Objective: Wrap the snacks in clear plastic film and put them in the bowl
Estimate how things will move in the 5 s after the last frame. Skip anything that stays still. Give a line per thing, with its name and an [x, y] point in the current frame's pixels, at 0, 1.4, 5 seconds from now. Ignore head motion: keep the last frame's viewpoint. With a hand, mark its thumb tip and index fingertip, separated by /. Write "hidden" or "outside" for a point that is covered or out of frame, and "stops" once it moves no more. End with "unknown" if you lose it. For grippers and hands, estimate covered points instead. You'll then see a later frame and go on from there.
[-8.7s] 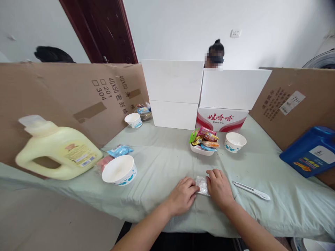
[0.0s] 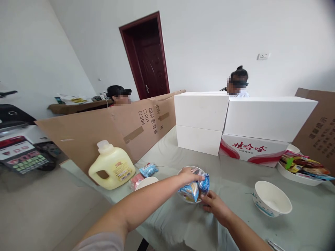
clear plastic bowl: [192, 187] [195, 166] [233, 172]
bunch of yellow and blue snack packets: [198, 183] hidden [170, 168]
light blue snack packet: [189, 191] hidden [176, 178]
right hand: [202, 194]/[201, 195] [197, 169]/[204, 171] [223, 227]/[219, 226]

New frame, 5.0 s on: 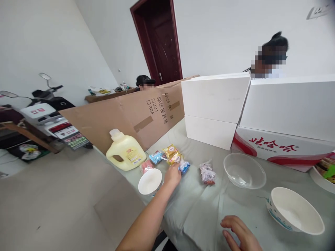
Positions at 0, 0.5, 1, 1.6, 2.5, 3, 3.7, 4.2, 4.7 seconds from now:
light blue snack packet: [181, 169] [183, 187] [180, 181] stops
red-brown snack packets: [208, 174] [208, 174] [208, 174] [217, 201] [245, 237] [241, 232] [238, 229] [233, 223] [233, 223]
clear plastic film sheet: [207, 172] [207, 172] [207, 172] [216, 198] [242, 229] [241, 227] [238, 228] [233, 222] [228, 239]
left hand: [179, 172]/[182, 165] [183, 175]/[184, 171] [181, 192]/[185, 183] [200, 205]/[201, 190] [237, 240]/[241, 230] [237, 243]/[243, 236] [226, 210]/[224, 209] [213, 211]/[219, 199] outside/[213, 250]
right hand: [222, 227]/[218, 224] [187, 183]/[183, 170] [187, 175]/[183, 162] [220, 210]/[212, 197] outside/[266, 238] [255, 245]/[246, 231] [257, 250]/[256, 230] [264, 248]/[263, 226] outside

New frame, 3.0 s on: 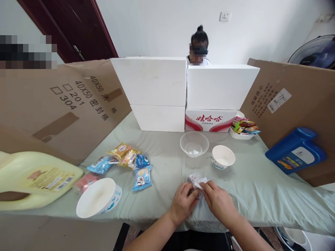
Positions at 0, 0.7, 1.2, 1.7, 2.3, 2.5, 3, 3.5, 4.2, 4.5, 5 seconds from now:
red-brown snack packets: [198, 188] [196, 188] [191, 186] [191, 186] [194, 183] [194, 181] [196, 179] [171, 142] [192, 141] stops
clear plastic film sheet: [197, 185] [196, 187] [191, 185] [191, 199] [193, 198] [193, 197] [194, 195] [194, 194] [194, 193] [193, 195] [191, 199]
left hand: [197, 197]/[200, 190] [186, 179]/[185, 179] [177, 186]/[179, 174] [182, 215]/[182, 215] [191, 194]/[191, 170] [192, 191]/[192, 171] [191, 186]/[199, 173] [175, 142]/[171, 135] [198, 181]/[202, 175] [181, 185]/[182, 171] [172, 190]/[176, 186]
right hand: [207, 190]/[202, 186] [209, 193]/[207, 181] [211, 189]/[210, 176] [204, 216]/[206, 220] [198, 187]/[203, 169] [196, 191]/[200, 172] [194, 194]/[199, 173] unknown

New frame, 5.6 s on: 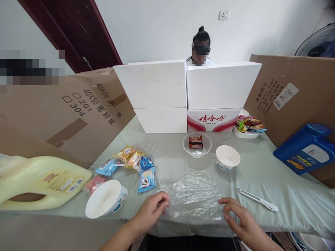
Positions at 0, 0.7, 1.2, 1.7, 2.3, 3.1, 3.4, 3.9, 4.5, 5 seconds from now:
clear plastic film sheet: [192, 197] [195, 192] [196, 192] [196, 194] [196, 195] [194, 195] [197, 197] [200, 198] [201, 189] [206, 190]
left hand: [167, 201]/[168, 206] [169, 183]/[172, 181] [171, 181]/[172, 181] [208, 210]/[213, 189] [210, 214]/[212, 186] [173, 220]/[176, 205] [167, 219]/[170, 213] [169, 208]/[173, 211] [176, 181]/[176, 183] [201, 208]/[203, 185]
right hand: [225, 213]/[223, 217] [220, 182]/[219, 181] [224, 189]/[222, 182] [226, 195]/[226, 182] [214, 207]/[217, 185] [216, 210]/[215, 188] [226, 224]/[220, 214] [234, 218]/[229, 217] [225, 185]/[226, 187] [234, 186]/[231, 182]

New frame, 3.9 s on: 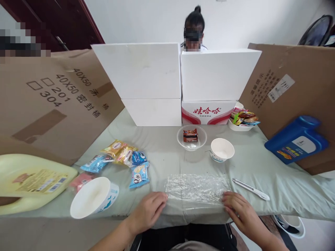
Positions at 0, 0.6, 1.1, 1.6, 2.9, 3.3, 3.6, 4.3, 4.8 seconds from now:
clear plastic film sheet: [195, 191] [196, 182] [200, 183] [198, 185] [193, 183] [195, 184] [197, 186] [199, 191] [194, 182]
left hand: [164, 203]/[168, 204] [170, 175]/[170, 177] [196, 199]/[198, 178] [180, 187]/[179, 174] [190, 199]/[193, 188] [189, 178]/[193, 175] [192, 181]/[196, 173] [195, 190]/[200, 179] [188, 186]/[194, 166]
right hand: [227, 208]/[223, 207] [220, 177]/[220, 179] [228, 177]/[225, 173] [215, 207]/[219, 183] [193, 173]/[191, 166] [195, 175]/[194, 163] [203, 191]/[199, 180] [204, 211]/[195, 207] [195, 175]/[193, 176]

